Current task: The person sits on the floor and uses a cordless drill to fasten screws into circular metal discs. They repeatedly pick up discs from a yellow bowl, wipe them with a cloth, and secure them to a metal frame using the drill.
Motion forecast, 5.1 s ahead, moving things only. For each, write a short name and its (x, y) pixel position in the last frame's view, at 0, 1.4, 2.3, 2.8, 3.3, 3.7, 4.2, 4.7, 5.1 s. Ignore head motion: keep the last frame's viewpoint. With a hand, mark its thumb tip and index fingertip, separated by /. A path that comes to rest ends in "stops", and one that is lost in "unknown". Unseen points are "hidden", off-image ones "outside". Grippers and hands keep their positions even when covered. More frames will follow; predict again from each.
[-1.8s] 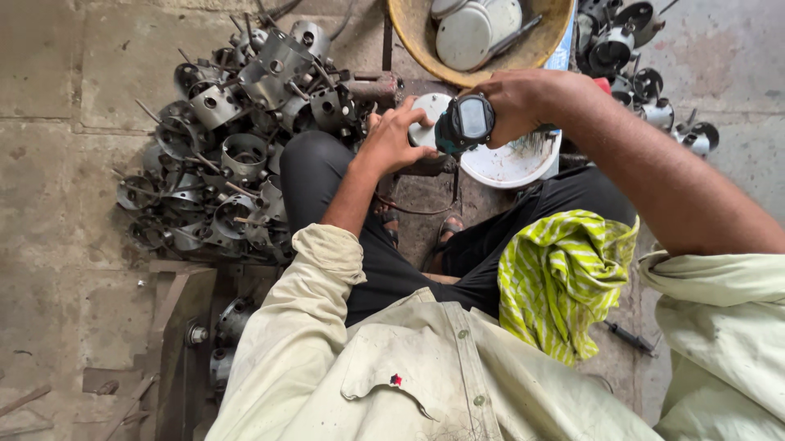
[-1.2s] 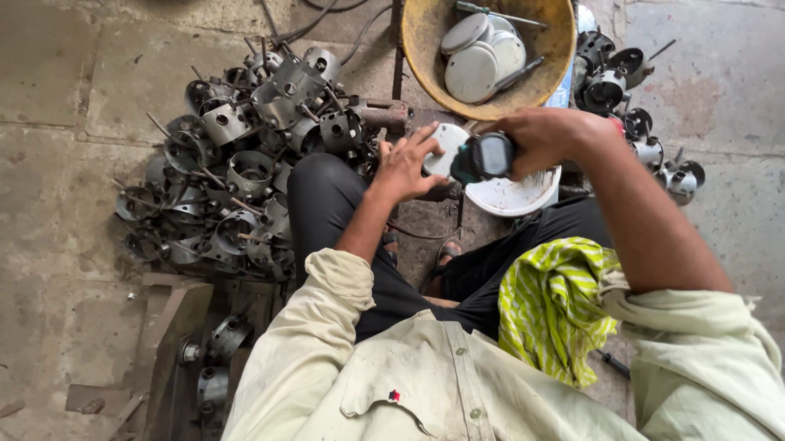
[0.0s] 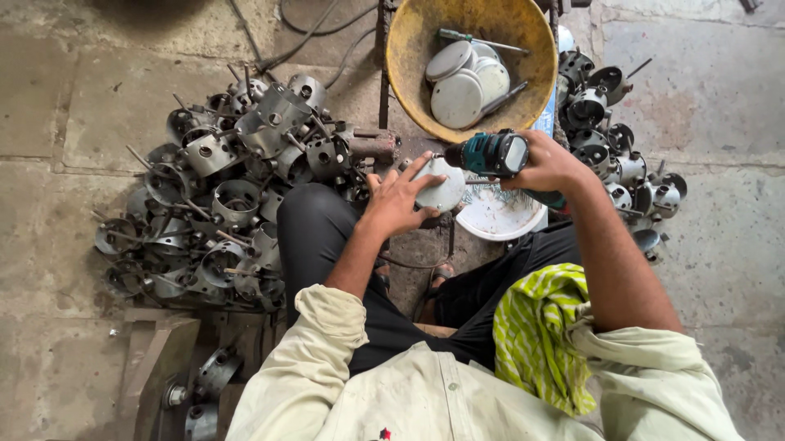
teal cordless drill: (493, 154) (495, 156) (468, 125) (466, 131) (471, 139) (468, 141) (469, 141) (466, 141) (519, 182)
right hand: (506, 188)/(498, 157) (505, 188)/(497, 159) (492, 156)/(482, 123) (492, 159)/(479, 134) (495, 163)/(475, 139) (494, 163)/(477, 139) (495, 162)/(477, 137) (494, 163)/(483, 140) (557, 217)/(515, 157)

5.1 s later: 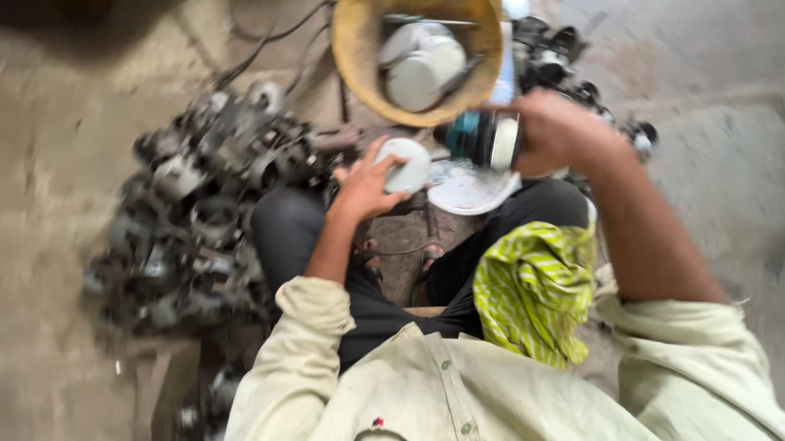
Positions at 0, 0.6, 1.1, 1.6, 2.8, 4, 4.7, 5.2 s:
teal cordless drill: (481, 138) (532, 286) (492, 269) (466, 252) (486, 332) (476, 334) stops
metal housing capped with white disc: (402, 165) (428, 154) (598, 79) hidden hidden hidden hidden hidden
open cylindrical metal housing with rods: hidden hidden hidden hidden hidden (146, 260) (139, 256) (173, 118)
left hand: (405, 199)/(404, 161) (432, 185)/(416, 132) (569, 100)/(593, 27) (418, 134)/(420, 99) (370, 163)/(369, 138) (210, 232)/(173, 223) (189, 221)/(125, 239) (213, 142)/(176, 130)
right hand: (521, 167)/(473, 114) (536, 315)/(561, 253) (499, 293)/(524, 235) (476, 279)/(498, 221) (508, 360)/(493, 288) (489, 209)/(481, 182) (448, 156)/(444, 140) (451, 151)/(447, 132)

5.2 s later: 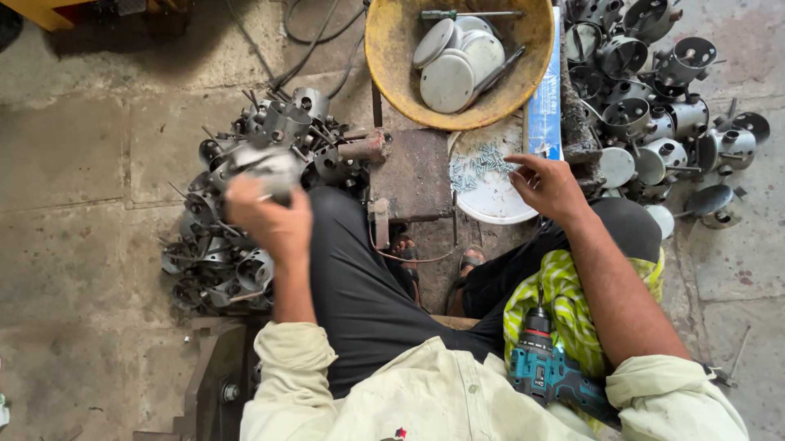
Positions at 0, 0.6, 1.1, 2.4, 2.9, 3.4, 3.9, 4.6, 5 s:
open cylindrical metal housing with rods: (266, 174) (420, 177) (426, 174) (428, 195) stops
white metal disc: (446, 83) (446, 83) (446, 83) (446, 83) (528, 195) (515, 199) hidden hidden (466, 192)
green and white striped cloth: (567, 306) (567, 306) (567, 306) (567, 306) (621, 297) (570, 285) (568, 281) (578, 276) (620, 295)
left hand: (297, 186)/(268, 182) (427, 213)/(447, 193) (468, 196)/(465, 153) (463, 145)/(440, 83) (509, 171)/(558, 170) (515, 164)/(563, 166) (498, 162)/(542, 162) (532, 196)/(559, 198) (449, 196)/(444, 160)
right hand: (513, 178)/(508, 159) (516, 172)/(513, 153) (527, 164)/(528, 143) (657, 183)/(664, 173) (727, 235)/(708, 239) (544, 227)/(548, 192) (563, 248)/(546, 222) (574, 276)/(554, 258) (717, 268)/(718, 246)

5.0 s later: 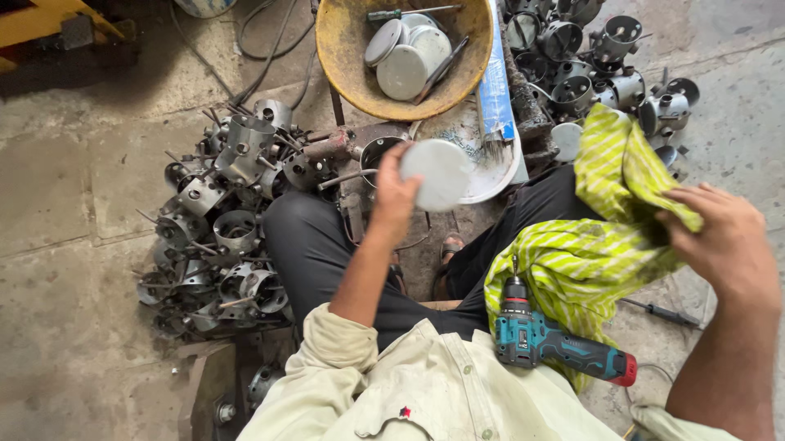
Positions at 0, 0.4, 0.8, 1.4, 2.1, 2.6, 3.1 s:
open cylindrical metal housing with rods: (381, 160) (381, 160) (397, 172) (410, 178) (395, 178) stops
white metal disc: (435, 174) (388, 159) (405, 161) (402, 162) (395, 158) stops
green and white striped cloth: (589, 251) (569, 253) stops
left hand: (419, 179)/(411, 144) (373, 161)/(358, 138) (390, 176)/(374, 180) (384, 171)/(358, 162) (414, 186)/(406, 181) (458, 218)/(460, 217) (463, 262)/(467, 250)
right hand: (670, 212)/(668, 192) (458, 188)/(447, 141) (423, 186)/(420, 137) (414, 198)/(417, 150) (471, 162)/(470, 162) (495, 191)/(493, 186) (494, 214)/(493, 203)

